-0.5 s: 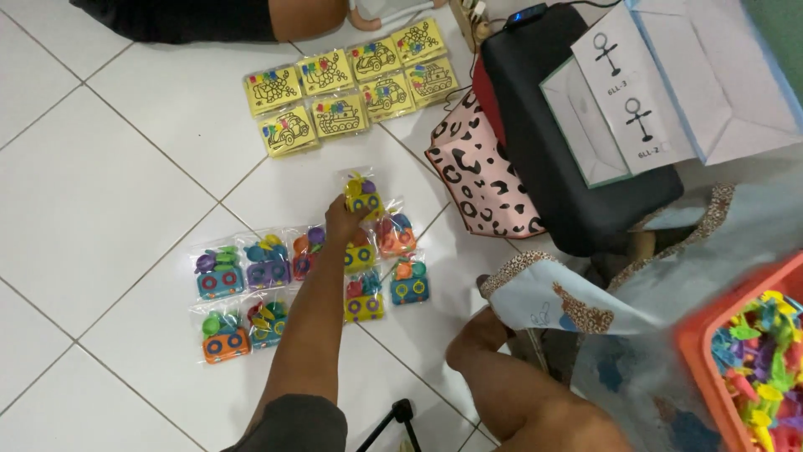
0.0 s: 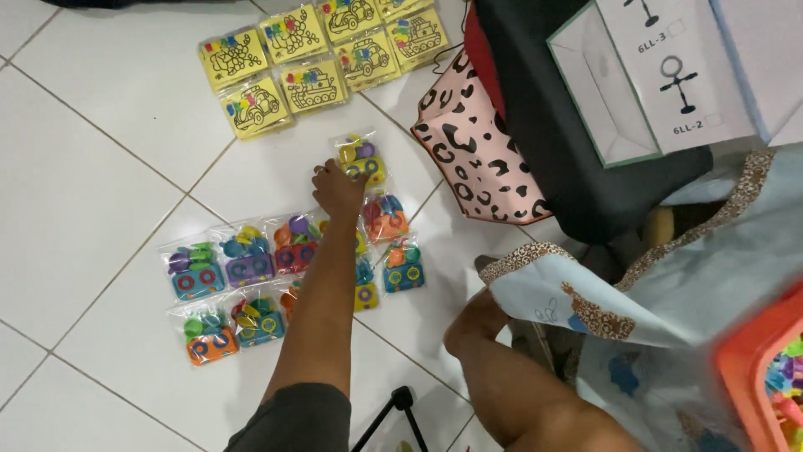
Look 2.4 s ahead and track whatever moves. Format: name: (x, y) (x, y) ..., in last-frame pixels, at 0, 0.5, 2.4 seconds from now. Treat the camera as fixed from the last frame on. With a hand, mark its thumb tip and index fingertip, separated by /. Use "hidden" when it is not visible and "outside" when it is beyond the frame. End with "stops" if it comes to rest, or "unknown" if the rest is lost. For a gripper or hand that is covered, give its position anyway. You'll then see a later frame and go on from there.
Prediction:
clear packet with yellow toy stove set: (360, 159) (385, 172) hidden
left hand: (365, 174)/(334, 165) (378, 225)/(362, 201) (667, 444)/(713, 435)

